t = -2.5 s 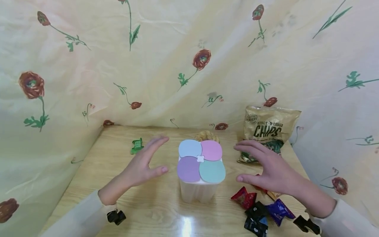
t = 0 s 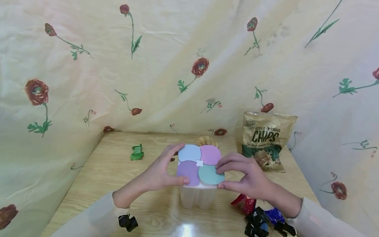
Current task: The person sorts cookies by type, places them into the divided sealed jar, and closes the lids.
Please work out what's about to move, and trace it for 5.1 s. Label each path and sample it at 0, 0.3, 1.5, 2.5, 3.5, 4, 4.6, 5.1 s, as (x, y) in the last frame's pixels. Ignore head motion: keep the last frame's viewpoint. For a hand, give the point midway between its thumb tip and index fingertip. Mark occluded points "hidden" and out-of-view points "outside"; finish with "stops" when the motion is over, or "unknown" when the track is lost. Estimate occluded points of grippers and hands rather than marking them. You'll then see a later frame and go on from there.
left hand: (193, 161) (194, 160) (207, 171) (205, 172) (205, 171) stops
right hand: (224, 181) (225, 176) (222, 158) (247, 159) (262, 178) (263, 181) (264, 185) (262, 176)

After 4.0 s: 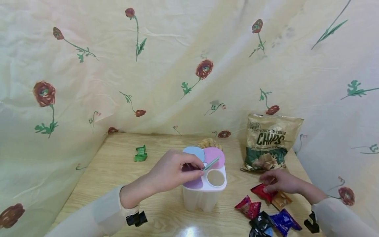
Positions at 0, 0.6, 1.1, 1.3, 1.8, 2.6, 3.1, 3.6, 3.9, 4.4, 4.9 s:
red cookie packet: (263, 193) (266, 194) (264, 186) (260, 182) (253, 166) (231, 169) (223, 173) (220, 173) (219, 175) (217, 178) (217, 180)
right hand: (268, 185) (269, 189) (267, 180) (265, 175) (258, 164) (248, 166) (239, 170) (229, 173) (224, 175) (226, 177) (224, 180)

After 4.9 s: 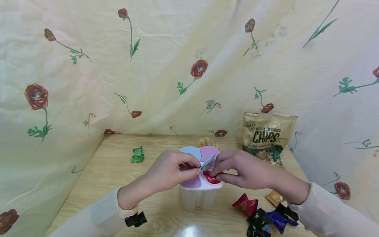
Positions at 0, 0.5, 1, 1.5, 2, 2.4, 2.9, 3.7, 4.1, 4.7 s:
red cookie packet: (245, 205) (245, 205) (245, 205) (245, 205) (245, 205) (246, 205) (247, 205) (240, 182) (239, 169) (229, 167)
right hand: (220, 179) (229, 170) (248, 175) (251, 187) (250, 193) (249, 195) (250, 199) (248, 176) (251, 165) (243, 165)

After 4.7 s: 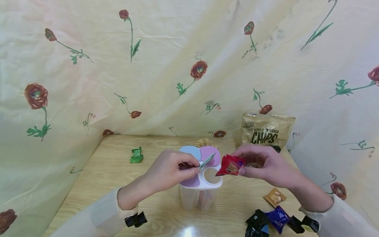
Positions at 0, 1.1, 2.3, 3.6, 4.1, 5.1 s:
red cookie packet: (230, 166) (222, 168) (215, 173) (212, 172) (208, 174) (210, 176)
right hand: (243, 164) (233, 168) (222, 173) (222, 178) (220, 186) (259, 189)

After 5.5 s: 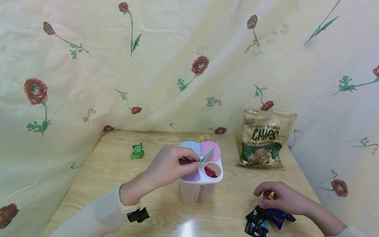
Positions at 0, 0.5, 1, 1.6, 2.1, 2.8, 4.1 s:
dark blue cookie packet: (280, 217) (280, 217) (280, 217) (277, 216) (278, 213) (263, 177) (222, 163)
right hand: (264, 199) (264, 208) (272, 208) (279, 213) (279, 208) (268, 173) (233, 162)

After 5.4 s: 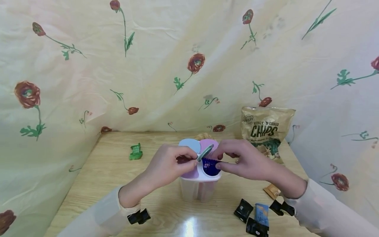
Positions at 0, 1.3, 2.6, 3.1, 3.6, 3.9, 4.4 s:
left hand: (203, 162) (204, 164) (189, 149) (190, 151) (190, 150) (190, 150) (183, 143)
right hand: (220, 164) (222, 141) (227, 172) (223, 174) (222, 175) (222, 174) (235, 178)

